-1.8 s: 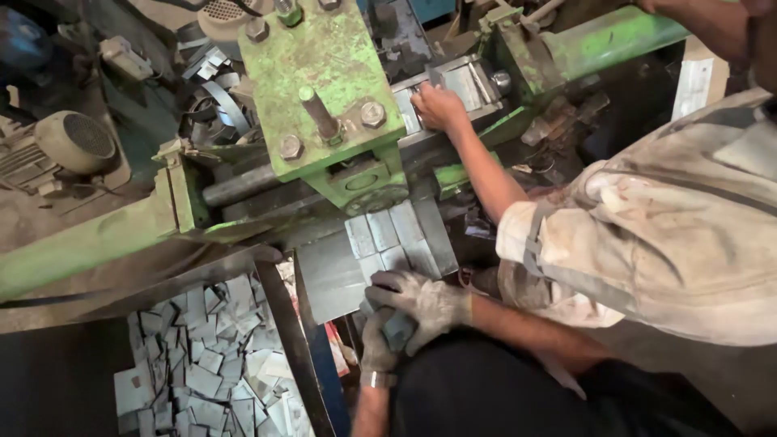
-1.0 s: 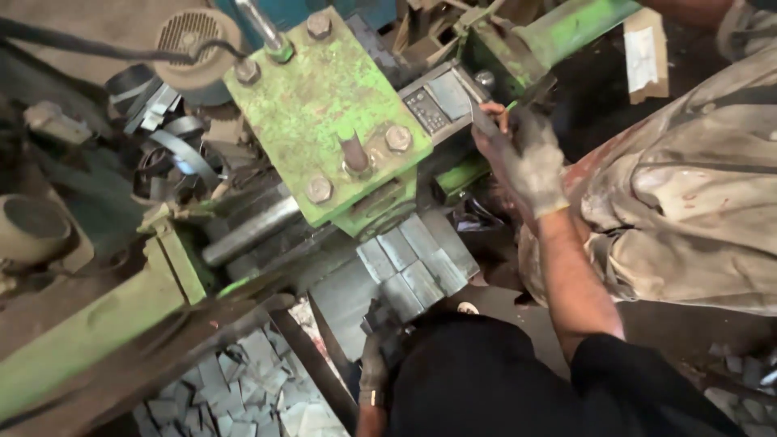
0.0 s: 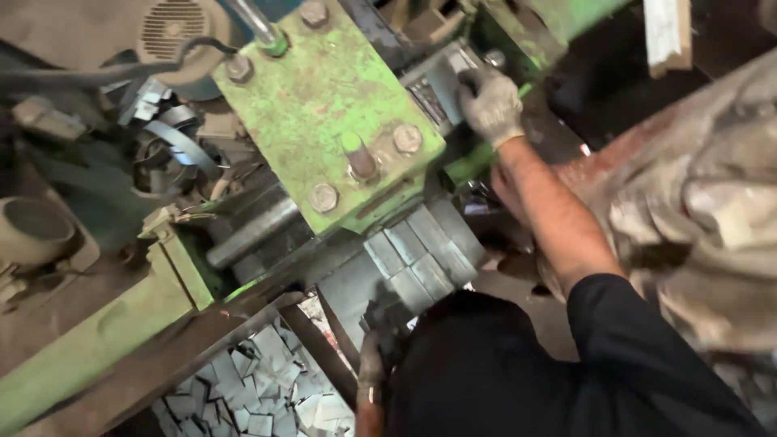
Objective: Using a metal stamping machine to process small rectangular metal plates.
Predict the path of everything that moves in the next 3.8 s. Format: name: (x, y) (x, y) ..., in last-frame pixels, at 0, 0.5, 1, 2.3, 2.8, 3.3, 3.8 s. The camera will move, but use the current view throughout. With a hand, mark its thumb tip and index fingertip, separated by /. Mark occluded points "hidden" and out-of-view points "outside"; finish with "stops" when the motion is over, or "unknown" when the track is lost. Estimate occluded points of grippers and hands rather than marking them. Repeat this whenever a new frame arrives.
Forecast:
small stack of metal plates: (379, 313) (392, 328) (396, 326) (386, 329) (381, 324) (366, 315) (351, 331)
grey rectangular metal plate: (447, 90) (429, 81) (429, 81) (429, 81) (427, 76) (420, 222) (375, 237)
grey rectangular metal plate: (463, 66) (448, 60) (464, 122) hidden hidden hidden hidden
left hand: (373, 331)/(388, 323) (390, 340)/(399, 330) (392, 332)/(402, 320) (384, 341)/(394, 333) (377, 327)/(374, 313) (362, 325)/(372, 319) (351, 337)/(365, 334)
right hand: (459, 89)/(463, 75) (447, 65)/(457, 51) (477, 127)/(477, 110) (439, 108)/(444, 90) (429, 87)/(431, 77) (448, 215)/(450, 200) (390, 242)/(393, 228)

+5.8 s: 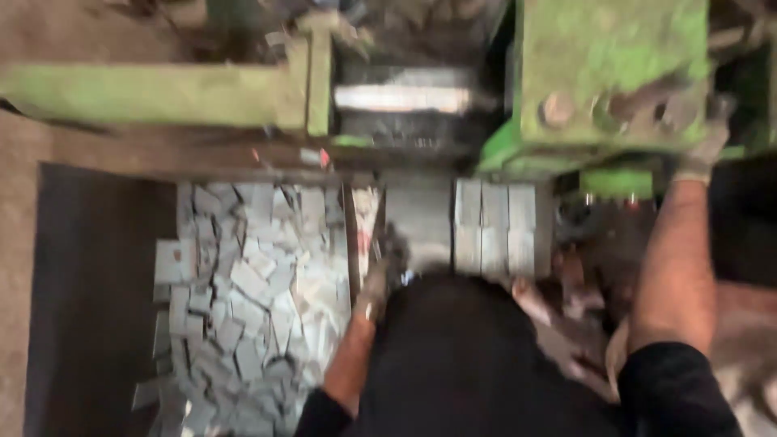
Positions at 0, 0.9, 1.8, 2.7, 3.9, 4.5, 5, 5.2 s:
small stack of metal plates: (393, 246) (440, 207) (447, 210) hidden hidden hidden hidden hidden
grey rectangular metal plate: hidden (474, 199) (488, 190) hidden hidden hidden hidden hidden
stained grey metal plate: hidden hidden hidden (681, 147) (731, 106) stops
left hand: (391, 255)/(398, 249) (453, 214)/(453, 214) (462, 236)/(463, 236) (535, 225)/(545, 207) (504, 263)/(508, 248) (496, 263)/(502, 248) stops
right hand: (739, 25)/(735, 15) (480, 197)/(486, 188) (477, 246)/(486, 196) (666, 178)/(700, 100) (603, 125)/(587, 92) (623, 132)/(618, 104) (632, 116)/(652, 87) (620, 103)/(639, 76)

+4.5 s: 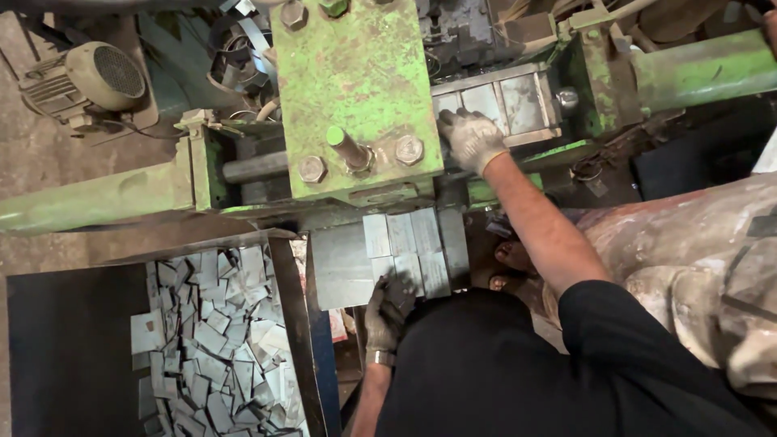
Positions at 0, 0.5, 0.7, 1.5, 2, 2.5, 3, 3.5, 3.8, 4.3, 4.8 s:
left hand: (378, 289)/(390, 273) (375, 288)/(387, 274) (377, 286)/(389, 271) (376, 288)/(387, 275) (377, 292)/(388, 279) (372, 297)/(379, 285) (371, 308)/(379, 307) (383, 351)/(382, 347) (377, 346)/(375, 342) (383, 358)/(383, 354) (377, 347)/(381, 350)
right hand: (453, 149)/(440, 127) (467, 132)/(476, 103) (458, 122)/(468, 95) (490, 130)/(507, 101) (492, 131)/(512, 101) (493, 131)/(507, 113) (495, 128)/(510, 116) (495, 130)/(511, 108) stops

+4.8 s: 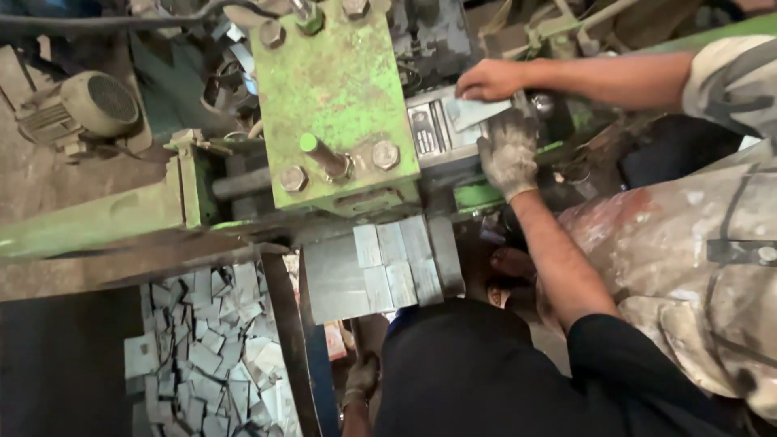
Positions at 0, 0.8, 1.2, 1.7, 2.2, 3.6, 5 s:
left hand: (374, 355)/(379, 358) (377, 355)/(383, 357) (375, 352)/(379, 352) (377, 353)/(379, 352) (374, 352)/(376, 350) (370, 340)/(371, 335) (375, 354)/(377, 356)
right hand: (481, 139)/(498, 109) (469, 141)/(478, 118) (487, 133)/(484, 116) (474, 156)/(469, 151) (431, 136)/(428, 104) (484, 119)/(512, 99) (449, 125)/(476, 93)

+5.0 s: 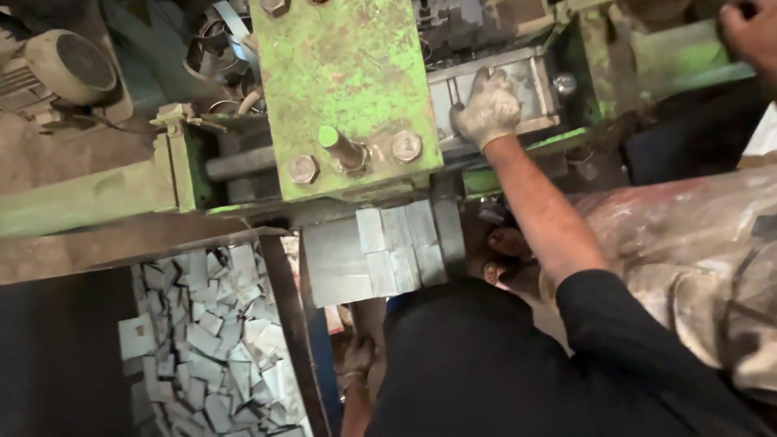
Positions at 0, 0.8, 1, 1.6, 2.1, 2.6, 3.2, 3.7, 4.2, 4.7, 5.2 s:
stained grey metal plate: (522, 89) (522, 89) (522, 89) (533, 68) (570, 137) (326, 256) (304, 271) (312, 266) (328, 258) (363, 256) (372, 259)
left hand: (369, 337)/(370, 338) (374, 344)/(368, 340) (366, 324)/(368, 318) (373, 342)/(371, 328) (361, 335)/(359, 333) (349, 270)/(352, 249) (315, 281)/(329, 261) (303, 277)/(325, 254) (319, 282)/(334, 275) (344, 266)/(344, 244) (358, 269)/(359, 259)
right hand: (455, 107)/(486, 73) (464, 100)/(480, 75) (453, 112)/(472, 82) (498, 100)/(553, 68) (568, 171)/(569, 169) (340, 301)/(347, 250) (323, 292)/(328, 269) (316, 285)/(325, 262) (322, 281)/(329, 256) (364, 271)/(369, 259) (366, 242)/(365, 236)

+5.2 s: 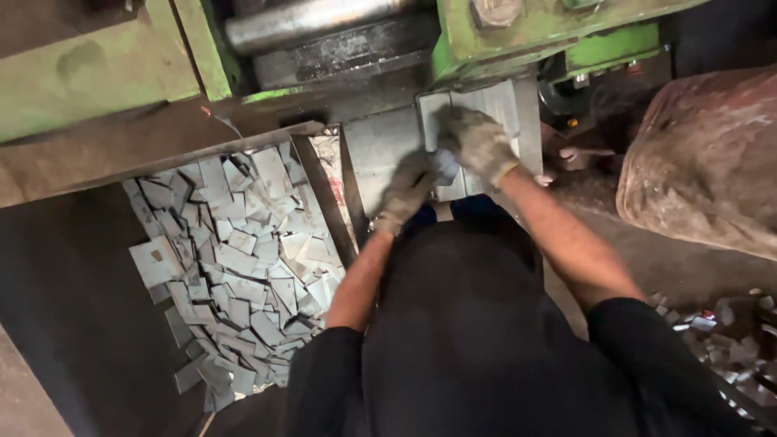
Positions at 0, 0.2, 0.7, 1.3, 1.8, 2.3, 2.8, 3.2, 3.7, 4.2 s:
stained grey metal plate: (442, 166) (426, 137) (424, 125) stops
pale metal plate: hidden hidden hidden hidden hidden hidden hidden hidden (285, 257) (451, 237)
left hand: (441, 178)/(443, 167) (421, 157)/(414, 140) (441, 133)/(428, 123) (442, 134)/(420, 115) (443, 154)/(419, 127) (444, 165)/(421, 139) (302, 310)/(282, 315) (330, 279)/(315, 269) (308, 263)/(293, 244) (449, 258)/(440, 225)
right hand: (452, 146)/(448, 139) (447, 127)/(450, 105) (495, 174)/(490, 159) (530, 163)/(523, 148) (519, 156)/(515, 155) (539, 177)/(529, 163) (490, 189)/(484, 188) (498, 231)/(482, 218) (530, 249)/(530, 246) (474, 250)/(469, 232)

